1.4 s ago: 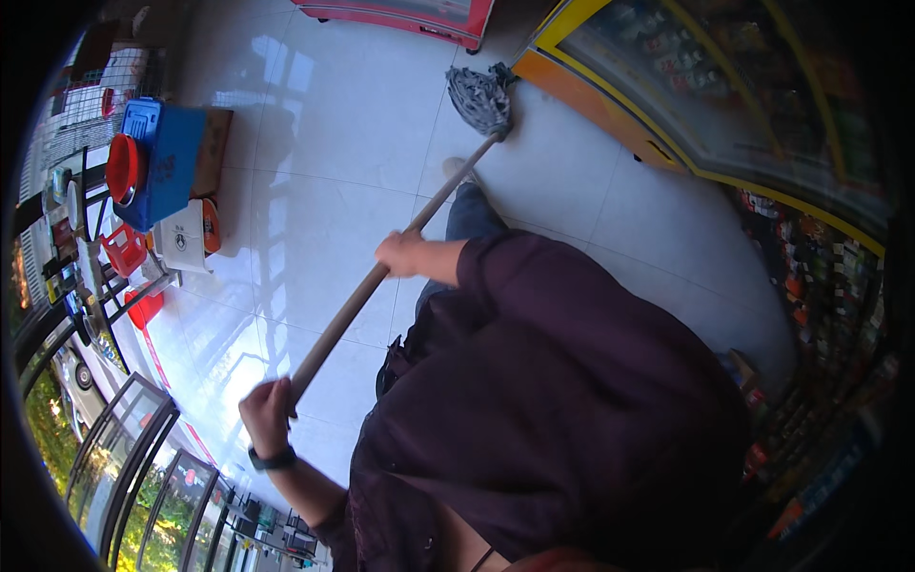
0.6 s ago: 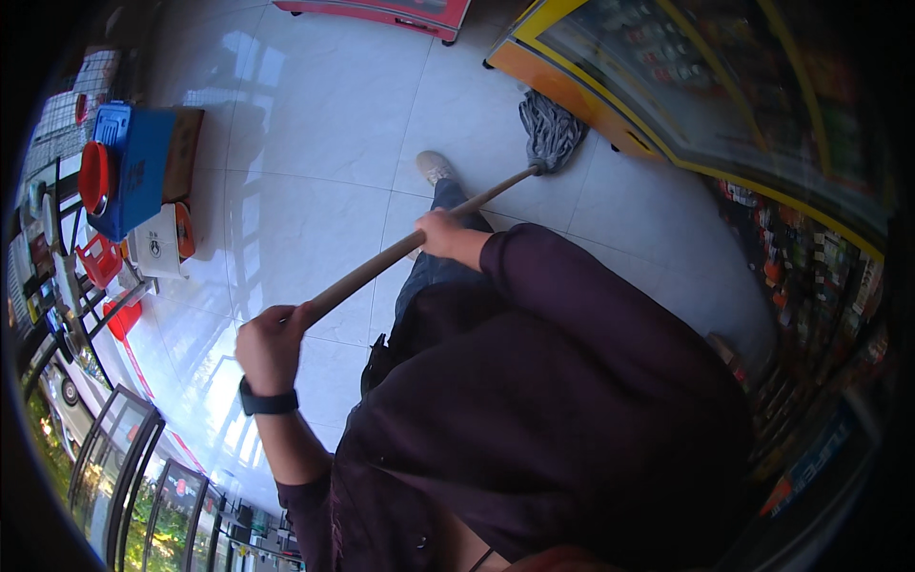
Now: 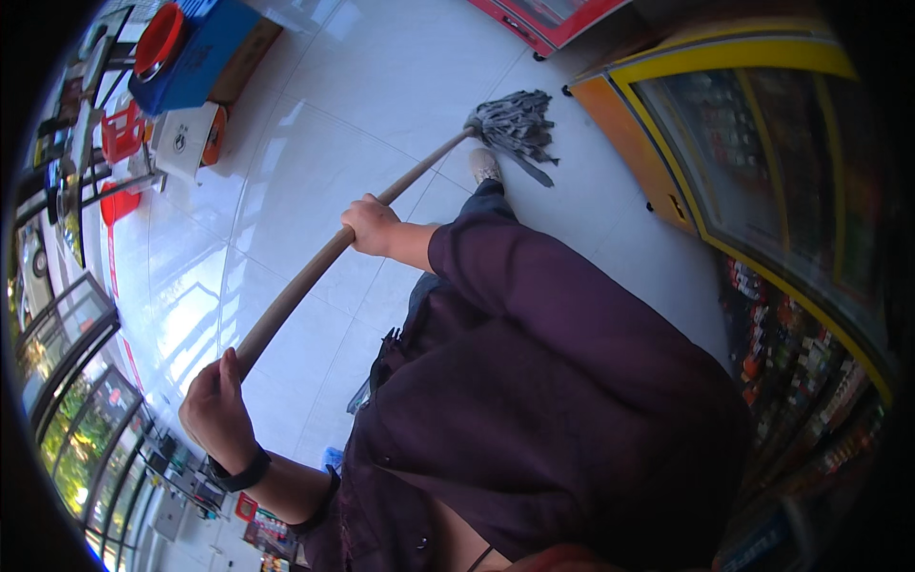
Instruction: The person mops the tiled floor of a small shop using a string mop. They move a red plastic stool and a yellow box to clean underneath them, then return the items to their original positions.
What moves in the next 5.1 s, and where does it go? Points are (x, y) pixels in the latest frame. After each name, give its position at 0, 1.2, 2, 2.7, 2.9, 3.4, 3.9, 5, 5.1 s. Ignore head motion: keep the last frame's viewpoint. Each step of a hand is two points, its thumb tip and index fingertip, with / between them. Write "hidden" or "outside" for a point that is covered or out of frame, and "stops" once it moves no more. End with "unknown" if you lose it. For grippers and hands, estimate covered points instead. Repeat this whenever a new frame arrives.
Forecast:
grey string mop with wooden handle: (405, 182) (292, 84) (176, 154) (119, 201) (112, 247) (113, 299) (148, 361) (380, 344) (376, 350)
left hand: (226, 351)/(224, 363) (194, 199)/(192, 274) (96, 263)/(104, 293) (80, 307)/(86, 327) (76, 336)/(81, 354) (103, 303)/(106, 319) (226, 460)/(236, 454) (357, 472)/(307, 418) (359, 472)/(314, 423)
right hand: (353, 235)/(351, 233) (329, 140)/(345, 133) (239, 167)/(247, 161) (175, 213)/(175, 207) (167, 260)/(167, 253) (157, 288)/(152, 282) (202, 351)/(201, 352) (410, 244)/(424, 249) (404, 255)/(417, 261)

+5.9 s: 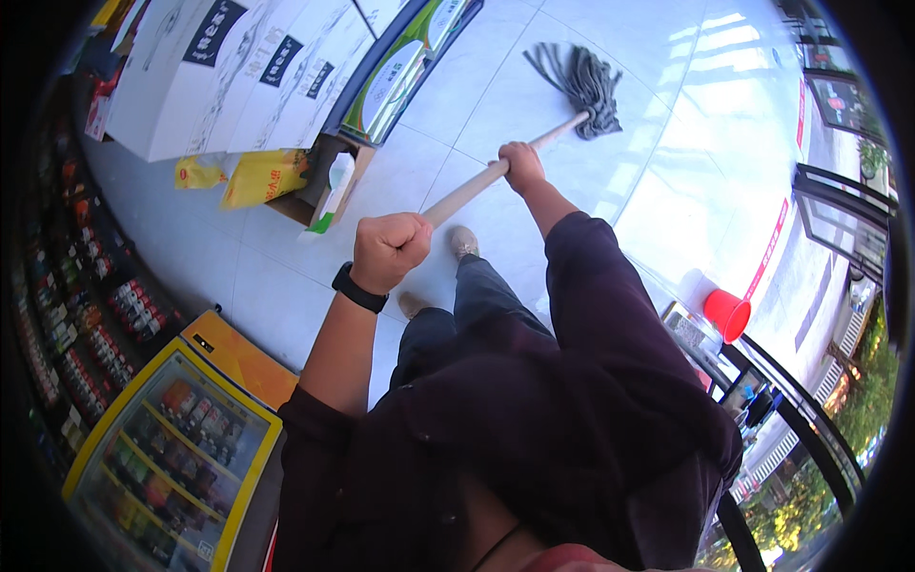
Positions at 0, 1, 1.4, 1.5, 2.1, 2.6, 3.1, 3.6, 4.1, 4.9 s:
grey string mop with wooden handle: (543, 142) (349, 360) (286, 417) (278, 406) (273, 381) (237, 287) (183, 254) (165, 237) (149, 213) (128, 176)
left hand: (425, 230)/(409, 245) (274, 503)/(287, 514) (312, 531)/(317, 537) (319, 513)/(322, 522) (332, 446)/(316, 437) (208, 554)/(196, 554) (147, 522)/(137, 521) (108, 458)/(102, 456) (73, 420)/(68, 414) unknown
right hand: (493, 163)/(499, 160) (349, 363)/(356, 355) (313, 406)/(314, 397) (311, 384)/(303, 375) (311, 361)/(311, 353) (260, 302)/(259, 291) (201, 261)/(202, 256) (176, 243)/(180, 239) (163, 214)/(165, 215) (137, 172)/(142, 165)

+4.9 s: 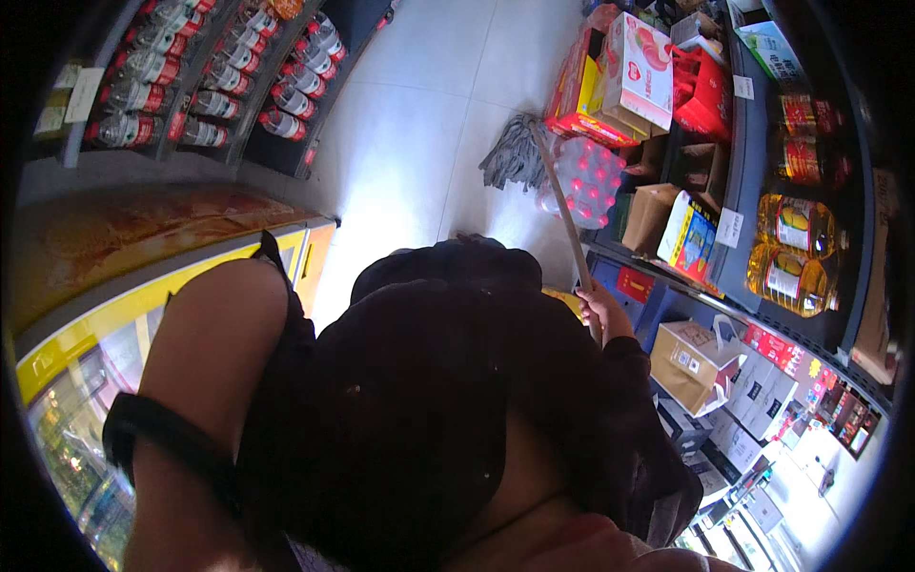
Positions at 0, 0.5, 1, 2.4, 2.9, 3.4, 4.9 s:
grey string mop with wooden handle: (563, 207) (546, 124) (543, 41) outside outside outside outside
left hand: outside outside (321, 89)/(326, 96) outside outside outside outside
right hand: (576, 289)/(578, 280) (561, 209)/(563, 200) (550, 88)/(554, 91) outside outside outside outside

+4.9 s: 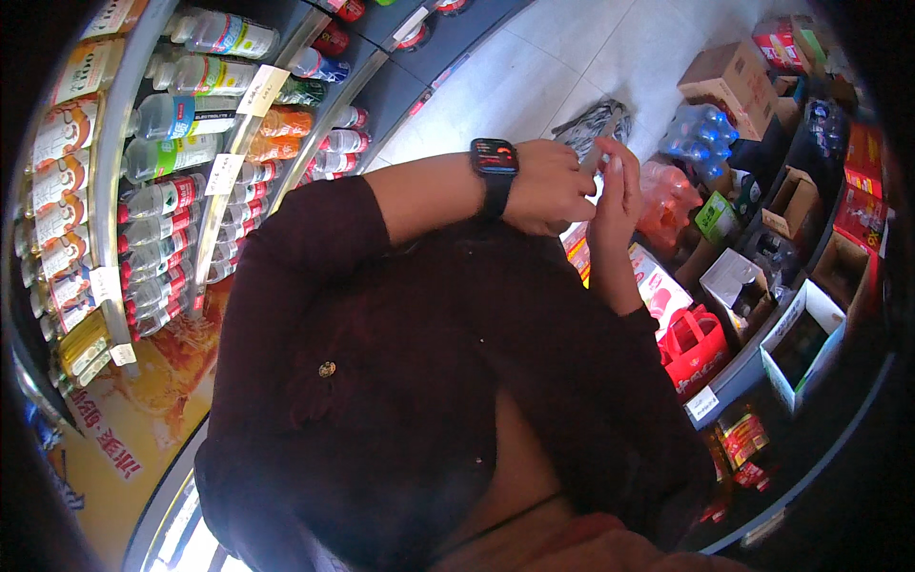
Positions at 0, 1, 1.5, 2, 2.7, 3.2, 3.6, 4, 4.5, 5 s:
grey string mop with wooden handle: (600, 146) (507, 70) (411, 163) (326, 302) (293, 373) (300, 364) (345, 375) (351, 368) (290, 336) (277, 330)
left hand: (560, 217)/(573, 211) (485, 197)/(467, 204) (369, 314)/(369, 321) (341, 420)/(343, 424) (302, 457)/(309, 464) (324, 472)/(314, 461) (419, 555)/(418, 550) (473, 551)/(474, 548) (391, 441)/(393, 432) (332, 406)/(339, 402)
right hand: (593, 167)/(599, 146) (495, 103)/(505, 86) (419, 179)/(428, 166) (361, 287)/(362, 273) (339, 363)/(333, 354) (344, 340)/(348, 343) (384, 403)/(388, 404) (370, 438)/(374, 434) (301, 343)/(304, 340) (295, 314)/(299, 312)

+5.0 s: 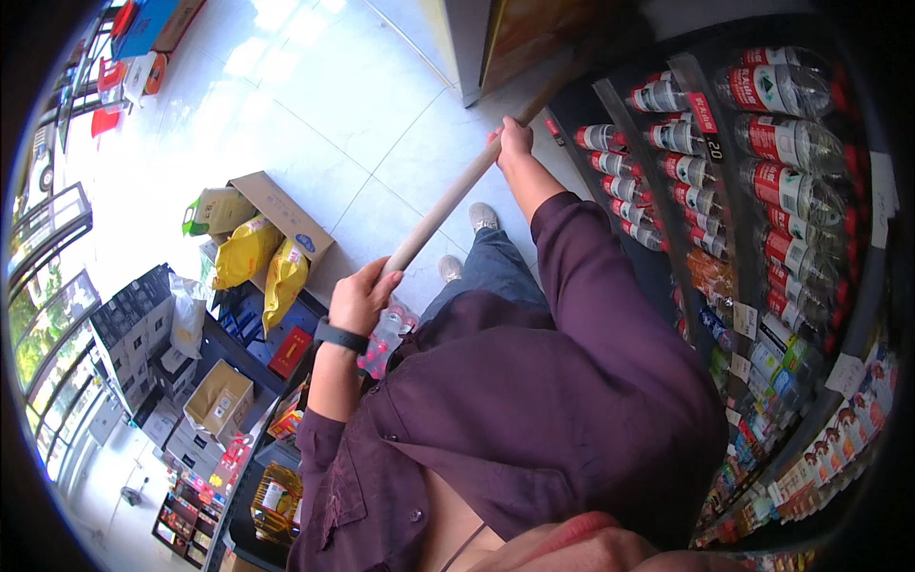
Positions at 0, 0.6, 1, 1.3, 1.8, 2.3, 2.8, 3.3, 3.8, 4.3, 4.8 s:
grey string mop with wooden handle: (520, 122) (458, 195) (437, 251) (435, 301) (423, 293) (354, 276) (339, 250) (415, 177) (414, 146) (409, 131) (318, 111)
left hand: (401, 274)/(393, 262) (370, 378)/(361, 357) (344, 442)/(332, 420) (321, 477)/(310, 453) (345, 449)/(331, 430) (340, 452)/(327, 440) (356, 368)/(356, 346) (450, 319)/(442, 281) (346, 335)/(343, 328) (405, 366)/(404, 368) (309, 295)/(308, 293)
right hand: (506, 118)/(506, 123) (430, 216)/(445, 216) (403, 267)/(408, 273) (402, 300)/(397, 303) (413, 276)/(410, 278) (371, 270)/(370, 281) (341, 243)/(343, 264) (445, 205)/(450, 218) (509, 215)/(513, 194) (508, 197)/(512, 179) (403, 145)/(402, 135)

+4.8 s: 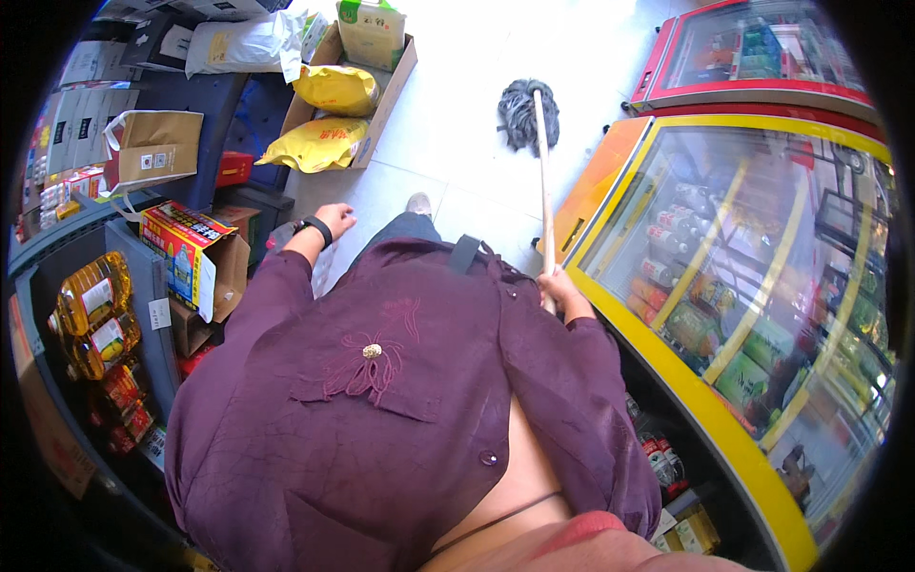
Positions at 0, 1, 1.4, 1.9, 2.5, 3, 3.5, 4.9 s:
grey string mop with wooden handle: (546, 183) (583, 89) (524, 85) (462, 94) (446, 113) (374, 218) (302, 369) (273, 383)
left hand: (353, 220)/(348, 211) (372, 230)/(367, 230) (366, 274)/(360, 273) (389, 202)/(362, 166) (493, 204)/(481, 196) (389, 349)/(376, 349) (297, 538)/(286, 521) (299, 562)/(307, 544)
right hand: (539, 279)/(544, 272) (647, 168)/(642, 151) (608, 140)/(598, 123) (471, 103)/(471, 103) (456, 130)/(443, 110) (396, 228)/(393, 215) (344, 360)/(341, 351) (322, 383)/(324, 368)

